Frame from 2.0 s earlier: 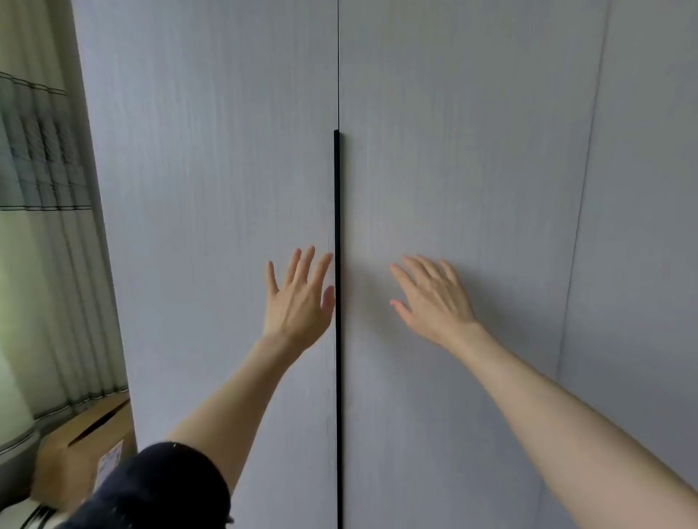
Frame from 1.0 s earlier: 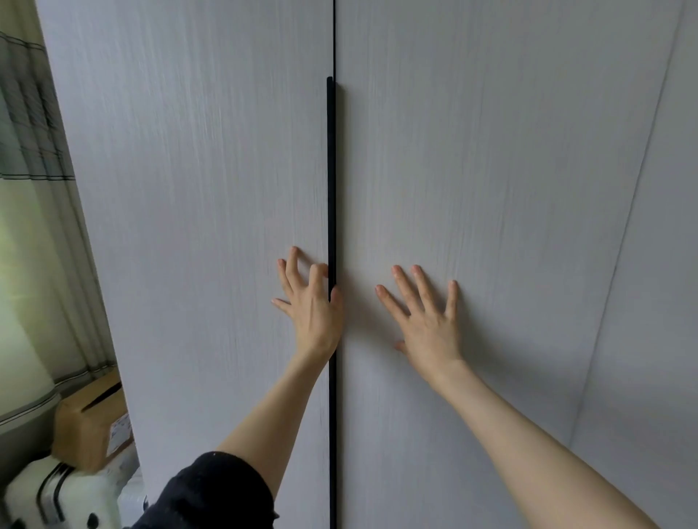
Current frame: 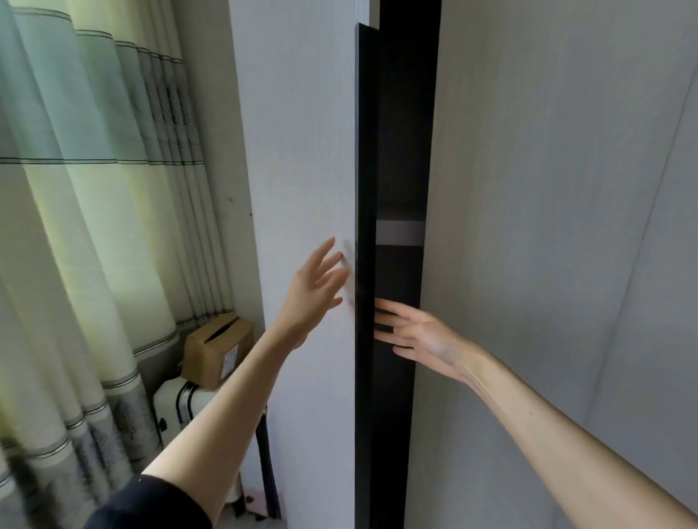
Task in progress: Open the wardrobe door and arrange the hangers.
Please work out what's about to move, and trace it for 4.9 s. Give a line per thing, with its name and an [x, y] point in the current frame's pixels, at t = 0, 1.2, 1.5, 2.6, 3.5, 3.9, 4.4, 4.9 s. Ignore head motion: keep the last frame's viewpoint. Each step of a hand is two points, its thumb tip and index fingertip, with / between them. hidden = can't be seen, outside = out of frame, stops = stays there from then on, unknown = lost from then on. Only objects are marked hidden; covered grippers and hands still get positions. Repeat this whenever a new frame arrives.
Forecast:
wardrobe door with long black handle: [314, 262] [165, 290] [409, 271] stops
plain wardrobe door without handle: [529, 262] [529, 262] [529, 262] [502, 236] [592, 312] outside outside outside
left hand: [348, 266]/[335, 237] outside/[39, 301] [204, 289]/[230, 275] [417, 248]/[433, 233] [542, 333]/[587, 301] outside outside [475, 307]/[484, 274]
right hand: [392, 336]/[371, 302] [147, 328]/[153, 309] [289, 309]/[285, 292] [450, 289]/[461, 254] [583, 410]/[585, 363] outside outside [563, 358]/[564, 344]

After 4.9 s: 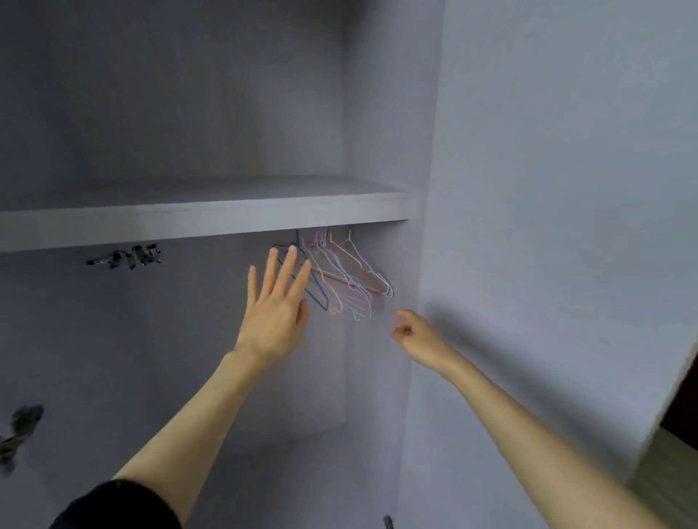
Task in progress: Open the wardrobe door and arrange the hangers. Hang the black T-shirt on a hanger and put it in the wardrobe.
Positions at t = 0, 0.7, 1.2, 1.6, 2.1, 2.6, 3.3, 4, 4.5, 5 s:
bunch of colored wire hangers: [330, 275] [330, 275] [323, 273] [293, 279] [213, 320] [211, 286] stops
white wire hanger: [362, 265] [362, 265] [345, 263] hidden hidden hidden hidden hidden hidden hidden
left hand: [299, 298]/[303, 257] [277, 252]/[269, 217] [275, 247]/[269, 216] [260, 258]/[262, 227] [214, 268]/[223, 229] [289, 336]/[294, 312] outside unknown
right hand: [393, 330]/[392, 313] [370, 284]/[378, 266] [350, 294]/[352, 289] [303, 302]/[298, 290] [210, 317]/[218, 293] [318, 346]/[320, 340] outside unknown

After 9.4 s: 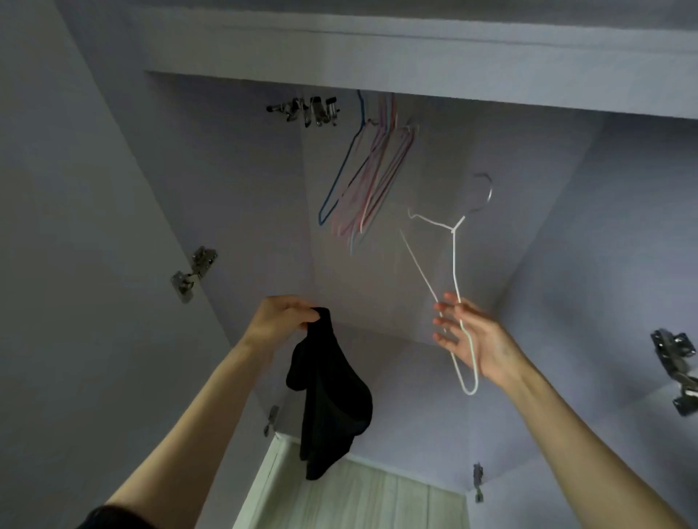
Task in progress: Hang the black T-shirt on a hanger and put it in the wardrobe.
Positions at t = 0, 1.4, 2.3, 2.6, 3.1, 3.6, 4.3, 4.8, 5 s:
white wire hanger: [449, 278] [323, 318] [341, 293] [348, 294] [311, 298] [325, 298] [299, 306] [344, 324] [357, 323]
black T-shirt: [329, 393] [284, 467] [335, 428] [314, 445] [290, 435] [302, 415] [311, 428] [293, 430] [310, 424]
left hand: [313, 317]/[320, 314] [252, 300]/[260, 313] [256, 315]/[264, 289] [265, 313]/[272, 310] [232, 316]/[241, 313] [244, 318]/[250, 313] [236, 338]/[243, 334] [269, 339]/[274, 334] [282, 330]/[288, 319]
right hand: [451, 308]/[440, 296] [379, 332]/[373, 348] [328, 269]/[338, 306] [331, 280]/[328, 304] [372, 323]/[363, 323] [392, 333]/[396, 333] [437, 340]/[434, 331] [353, 331]/[348, 300] [348, 313]/[344, 326]

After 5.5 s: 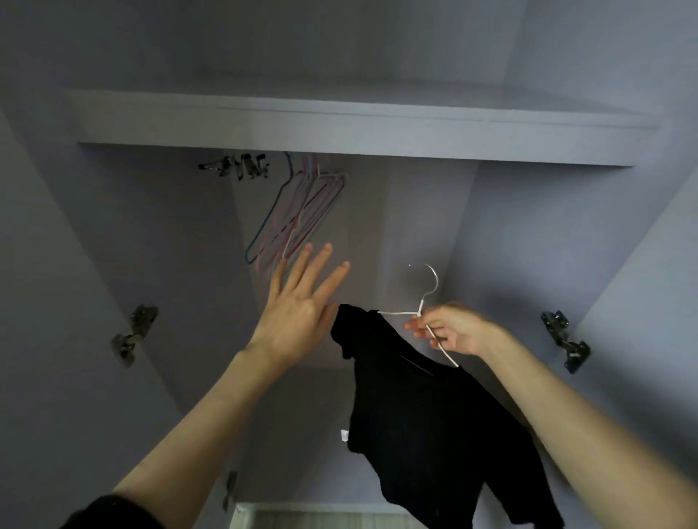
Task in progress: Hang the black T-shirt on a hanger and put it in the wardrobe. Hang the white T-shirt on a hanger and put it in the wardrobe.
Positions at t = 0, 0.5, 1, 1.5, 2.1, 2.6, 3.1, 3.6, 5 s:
white wire hanger: [420, 322] [474, 265] [490, 200] [496, 195] [512, 188] hidden hidden hidden hidden
black T-shirt: [431, 431] [478, 343] [468, 263] [482, 270] [501, 272] [500, 278] hidden hidden hidden
left hand: [332, 300]/[343, 259] [381, 209]/[410, 151] [379, 200]/[414, 148] [376, 201]/[414, 150] [378, 218]/[403, 159] [276, 415]/[265, 375] unknown
right hand: [414, 324]/[416, 317] [462, 265]/[462, 264] [481, 208]/[478, 196] [490, 198]/[486, 189] [468, 210]/[475, 194] [319, 357]/[311, 356] outside unknown

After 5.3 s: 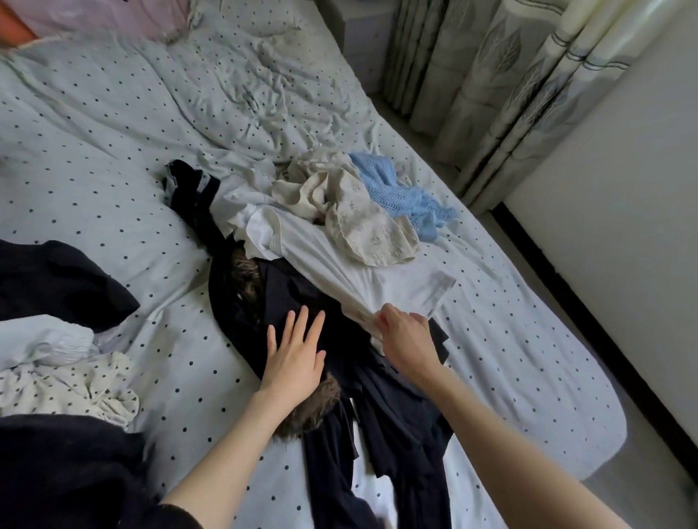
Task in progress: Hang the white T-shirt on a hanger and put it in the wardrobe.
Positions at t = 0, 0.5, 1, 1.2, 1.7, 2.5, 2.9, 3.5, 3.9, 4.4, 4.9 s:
white T-shirt with cartoon print: [338, 267] [394, 308] [484, 410] [519, 428] [430, 358] [437, 396] [424, 400] [428, 406] [459, 429] outside hidden
left hand: [322, 345]/[317, 304] [409, 360]/[418, 337] outside outside/[594, 515] [376, 375]/[409, 331] [414, 363]/[428, 325] [360, 392]/[363, 371] [389, 327]/[377, 305] [423, 317]/[426, 326] outside outside
right hand: [388, 314]/[388, 326] [530, 436]/[523, 444] outside outside [507, 445]/[502, 410] [438, 383]/[439, 346] [463, 414]/[456, 416] [420, 310]/[431, 282] [493, 324]/[502, 335] outside unknown

